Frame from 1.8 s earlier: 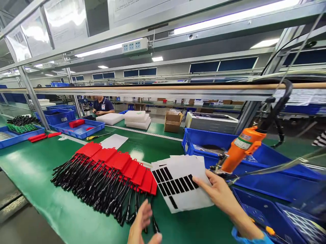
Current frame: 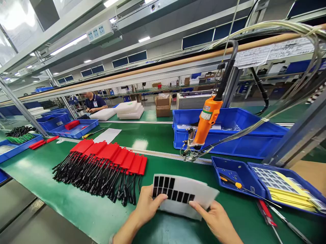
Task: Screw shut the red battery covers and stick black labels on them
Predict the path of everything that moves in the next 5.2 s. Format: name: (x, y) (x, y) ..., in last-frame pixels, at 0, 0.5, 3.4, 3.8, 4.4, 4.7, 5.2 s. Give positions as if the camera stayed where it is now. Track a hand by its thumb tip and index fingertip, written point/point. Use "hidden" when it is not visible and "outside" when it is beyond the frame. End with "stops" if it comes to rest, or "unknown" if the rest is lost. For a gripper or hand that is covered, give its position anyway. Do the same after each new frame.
stack of white sheets with black labels: (182, 195) (179, 206) (159, 146) stops
orange electric screwdriver: (207, 122) (207, 122) hidden (209, 127) (214, 129) (213, 135) (213, 141)
red battery case with cables: hidden hidden (110, 153) (109, 152) (183, 181) stops
left hand: (167, 195)/(167, 196) (166, 203)/(165, 185) (119, 164)/(118, 159) (113, 157)/(109, 151) (183, 192)/(185, 180) (182, 192)/(184, 181) (183, 193)/(184, 184)
right hand: (190, 201)/(186, 197) (189, 198)/(183, 186) unknown

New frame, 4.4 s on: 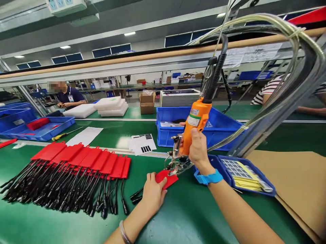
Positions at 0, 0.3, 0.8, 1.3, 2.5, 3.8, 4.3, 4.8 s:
orange electric screwdriver: (194, 126) (193, 132) (194, 138) (209, 112) (203, 111) (194, 122) (196, 138) (194, 146)
red battery case with cables: (166, 178) (166, 177) (166, 177) (167, 177) (174, 180) (174, 184) (163, 174) (164, 172)
right hand: (193, 127)/(181, 123) (191, 134)/(180, 131) (189, 144)/(180, 143) (207, 115)/(191, 113) (195, 117)/(183, 115) (189, 127)/(179, 124) (191, 143)/(180, 139) (187, 154)/(178, 151)

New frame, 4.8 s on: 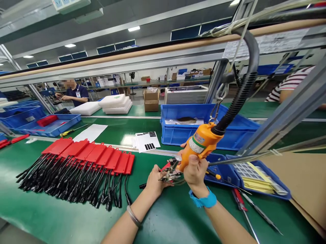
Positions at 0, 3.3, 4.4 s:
orange electric screwdriver: (200, 144) (222, 133) (200, 137)
red battery case with cables: (167, 170) (162, 149) (162, 149)
red battery case with cables: hidden (115, 158) (169, 179)
left hand: (172, 184)/(168, 174) (117, 167)/(114, 159) (167, 189)/(170, 179)
right hand: (192, 152)/(182, 149) (218, 138)/(205, 136) (194, 143)/(187, 141)

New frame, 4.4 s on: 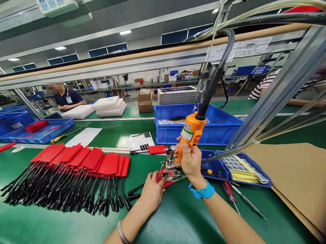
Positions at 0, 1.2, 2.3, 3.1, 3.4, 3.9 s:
orange electric screwdriver: (190, 136) (187, 129) (175, 128) (207, 118) (196, 135) (198, 147)
red battery case with cables: (165, 178) (171, 182) (172, 180) (172, 177) (166, 174) (168, 174)
left hand: (163, 188)/(166, 179) (164, 192)/(170, 181) (171, 190)/(172, 177) (172, 190)/(169, 175) stops
right hand: (184, 142)/(178, 140) (184, 133)/(177, 133) (172, 133)/(166, 131) (201, 125)/(186, 120) (190, 142)/(179, 137) (190, 156)/(180, 152)

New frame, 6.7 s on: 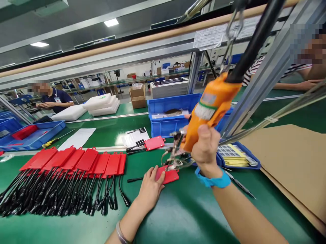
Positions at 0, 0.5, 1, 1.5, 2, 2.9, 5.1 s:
orange electric screwdriver: (207, 111) (182, 116) (182, 119) (183, 120) (174, 118) (205, 96) hidden
red battery case with cables: (167, 176) (166, 174) (166, 174) (166, 174) (174, 175) (170, 168) (152, 138)
left hand: (161, 185)/(164, 172) (160, 182)/(163, 171) (159, 182)/(163, 170) (161, 183)/(165, 170) (169, 183)/(168, 170) (166, 180)/(166, 168) (89, 168)/(83, 159)
right hand: (199, 123)/(184, 119) (179, 121)/(170, 119) (178, 124)/(170, 124) (180, 123)/(171, 124) (170, 123)/(163, 123) (196, 112)/(181, 109) unknown

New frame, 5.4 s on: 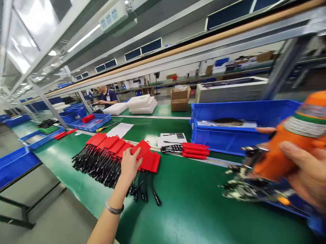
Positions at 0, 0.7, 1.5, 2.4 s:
orange electric screwdriver: hidden (272, 138) outside (249, 130)
red battery case with cables: (140, 150) (206, 188) stops
left hand: (141, 158)/(140, 149) (201, 200)/(206, 188) (198, 195)/(207, 189) (198, 196)/(207, 188)

